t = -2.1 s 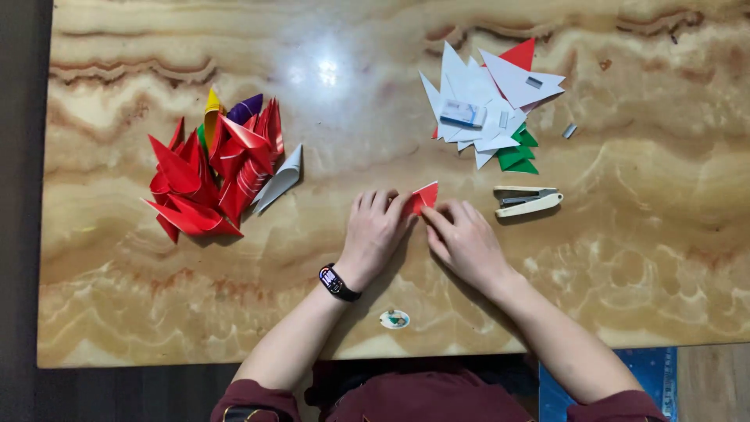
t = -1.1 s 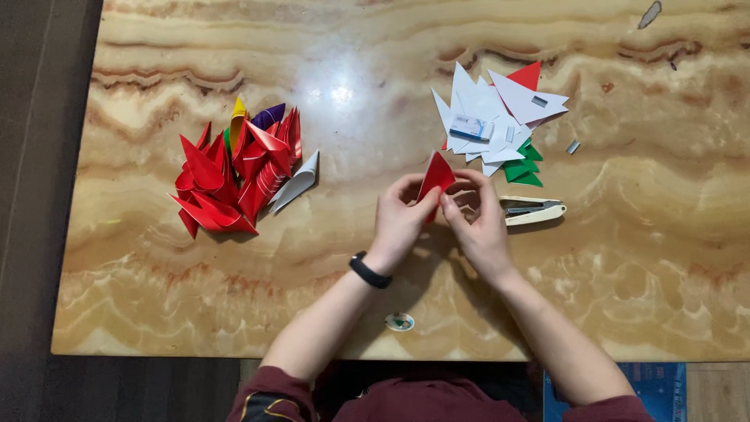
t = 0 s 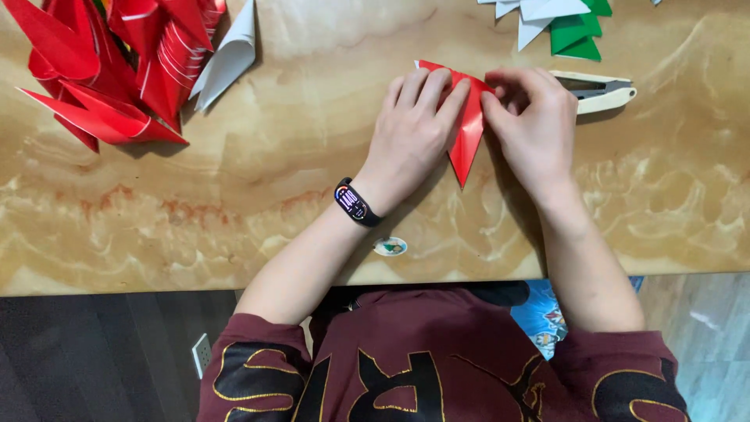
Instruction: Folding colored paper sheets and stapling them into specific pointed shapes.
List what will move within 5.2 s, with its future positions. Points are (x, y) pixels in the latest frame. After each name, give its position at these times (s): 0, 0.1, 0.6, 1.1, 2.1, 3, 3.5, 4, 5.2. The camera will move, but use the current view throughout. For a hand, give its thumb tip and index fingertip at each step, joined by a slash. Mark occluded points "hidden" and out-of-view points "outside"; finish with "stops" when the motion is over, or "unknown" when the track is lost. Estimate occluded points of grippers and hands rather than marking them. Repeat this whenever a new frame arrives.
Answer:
red folded paper: (466, 121) (470, 118) (468, 119) (460, 124) (455, 133) (457, 134) (463, 128) (458, 124) (468, 92)
left hand: (458, 112)/(462, 77) (463, 111)/(464, 74) (461, 112)/(463, 72) (454, 106)/(463, 69) (451, 111)/(464, 78) (458, 106)/(461, 80) (457, 111)/(457, 77) (464, 110)/(461, 81) (448, 80)/(430, 34)
right hand: (490, 99)/(490, 81) (489, 102)/(489, 82) (482, 109)/(481, 94) (477, 125)/(472, 101) (472, 132)/(465, 114) (466, 146)/(459, 121) (479, 142)/(476, 122) (482, 137)/(473, 118) (495, 78)/(495, 69)

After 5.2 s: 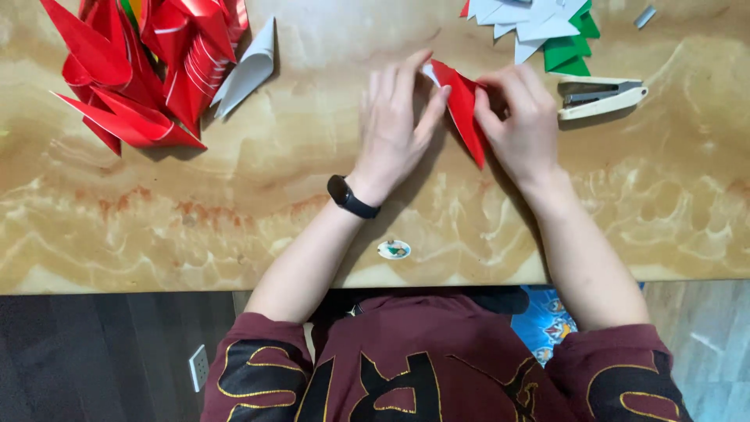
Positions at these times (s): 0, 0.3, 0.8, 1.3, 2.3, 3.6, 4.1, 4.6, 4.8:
red folded paper: (461, 103) (466, 114) (476, 116) (489, 101) (537, 107) (477, 62) (513, 100) (528, 108) (528, 110)
cream stapler: (599, 97) (599, 97) (599, 97) (599, 97) (599, 97) (513, 121) (499, 135) (509, 136) (507, 137)
left hand: (441, 91)/(425, 51) (441, 110)/(463, 67) (466, 111)/(463, 105) (478, 137)/(477, 129) (480, 141)/(484, 118) (423, 81)/(428, 71) (454, 113)/(459, 103) (469, 130)/(475, 110) (486, 153)/(486, 100)
right hand: (485, 91)/(484, 82) (490, 104)/(489, 90) (479, 111)/(480, 118) (504, 101)/(493, 110) (513, 123)/(507, 125) (544, 87)/(489, 84) (485, 164)/(489, 112) (488, 156)/(502, 112) (487, 156)/(501, 115)

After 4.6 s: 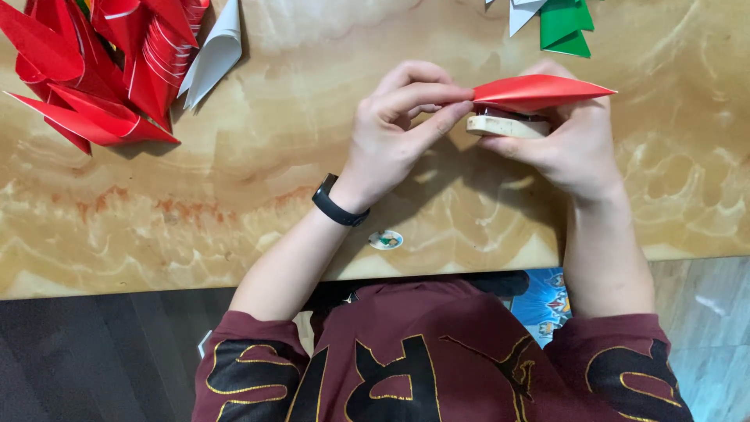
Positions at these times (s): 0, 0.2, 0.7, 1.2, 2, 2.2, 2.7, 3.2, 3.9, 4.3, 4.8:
red folded paper: (530, 91) (530, 93) (523, 82) (454, 42) (465, 112) (466, 116) (458, 120) (525, 73) (496, 79) (160, 32) (188, 55)
cream stapler: (510, 121) (508, 121) (504, 121) (482, 121) (492, 118) stops
left hand: (464, 118)/(470, 95) (483, 142)/(482, 84) (463, 130)/(477, 81) (430, 94)/(433, 59) (431, 120)/(426, 110) (438, 129)/(424, 134) (439, 137)/(427, 146) (481, 135)/(498, 73) (454, 114)/(463, 82) (155, 92)/(159, 56) (194, 110)/(178, 74)
right hand: (487, 143)/(502, 95) (486, 143)/(501, 97) (481, 146)/(493, 84) (462, 143)/(478, 81) (431, 183)/(425, 151) (435, 188)/(425, 161) (419, 211)/(416, 145) (506, 113)/(507, 100) (534, 124)/(531, 82) (522, 136)/(506, 126) (507, 139)/(489, 132)

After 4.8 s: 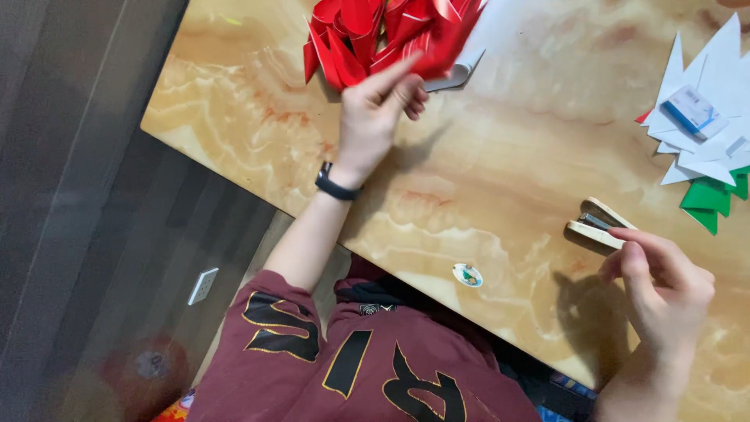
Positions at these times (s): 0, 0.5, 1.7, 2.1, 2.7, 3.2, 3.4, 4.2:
red folded paper: (443, 49) (650, 235) (627, 216) (638, 217) (641, 217) (644, 212) (589, 143) (414, 50)
left hand: (416, 87)/(423, 57) (595, 236)/(626, 216) (614, 249)/(629, 242) (618, 247)/(631, 242) (607, 233)/(617, 232) (578, 201)/(587, 194) (516, 164)/(521, 156) (396, 68)/(381, 82)
right hand: (630, 250)/(617, 236) (590, 257)/(584, 253) (609, 254)/(591, 251) (614, 253)/(594, 239) (613, 242)/(595, 226) (622, 234)/(607, 213) (694, 252)/(688, 227) (657, 249)/(648, 229)

